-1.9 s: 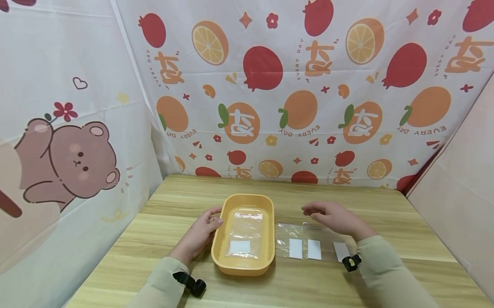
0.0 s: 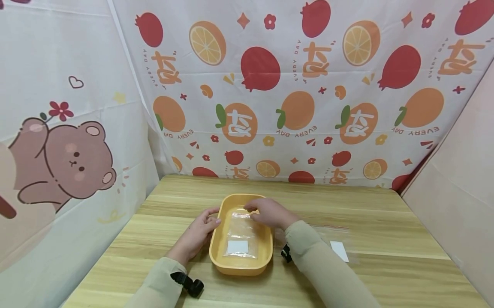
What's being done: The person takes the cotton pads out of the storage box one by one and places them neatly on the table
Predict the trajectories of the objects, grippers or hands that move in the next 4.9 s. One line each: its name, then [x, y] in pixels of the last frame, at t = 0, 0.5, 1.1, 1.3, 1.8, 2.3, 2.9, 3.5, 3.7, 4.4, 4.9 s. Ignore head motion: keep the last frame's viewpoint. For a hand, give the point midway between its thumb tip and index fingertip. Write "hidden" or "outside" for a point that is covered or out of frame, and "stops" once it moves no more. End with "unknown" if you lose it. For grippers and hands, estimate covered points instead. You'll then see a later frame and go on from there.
clear zip bag with white cotton pad: [242, 236] [242, 236] [242, 236] [241, 236] [242, 234] [242, 231] [244, 226] [249, 221] [251, 217] [265, 208] [288, 208]
right hand: [234, 213] [230, 217] [232, 220] [232, 221] [230, 218] [228, 215] [233, 207] [238, 204] [240, 200] [258, 191] [281, 191]

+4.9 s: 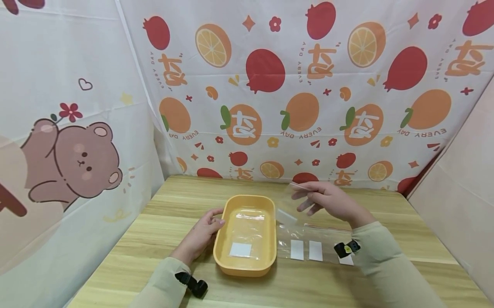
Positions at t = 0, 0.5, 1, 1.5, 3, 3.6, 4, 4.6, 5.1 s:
clear zip bag with white cotton pad: [293, 209] [319, 220] [348, 230] [375, 249] [378, 257] stops
right hand: [286, 192] [310, 201] [337, 211] [363, 226] [359, 235] [360, 234] [356, 230] [327, 215] [299, 212]

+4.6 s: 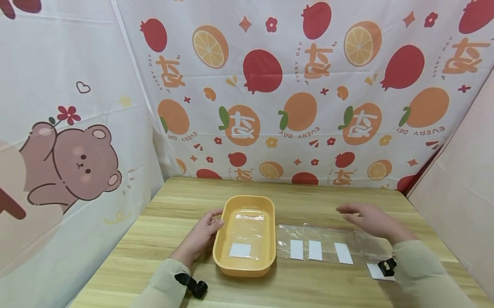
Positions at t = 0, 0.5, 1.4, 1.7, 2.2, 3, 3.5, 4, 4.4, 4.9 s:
right hand: [327, 215] [298, 212] [258, 209] [249, 209] [237, 214] [233, 219] [233, 218] [232, 224] [228, 217] [234, 208]

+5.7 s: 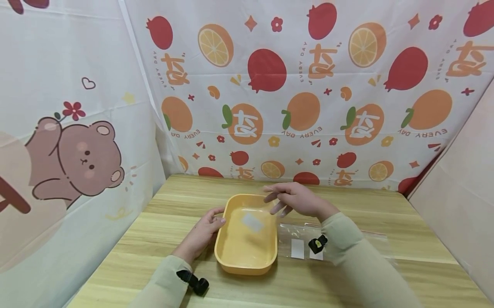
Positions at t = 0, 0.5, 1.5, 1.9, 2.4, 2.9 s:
clear zip bag with white cotton pad: [261, 214] [280, 211] [337, 233] [360, 244] [399, 265] hidden
right hand: [256, 194] [277, 191] [330, 212] [352, 221] [387, 241] unknown

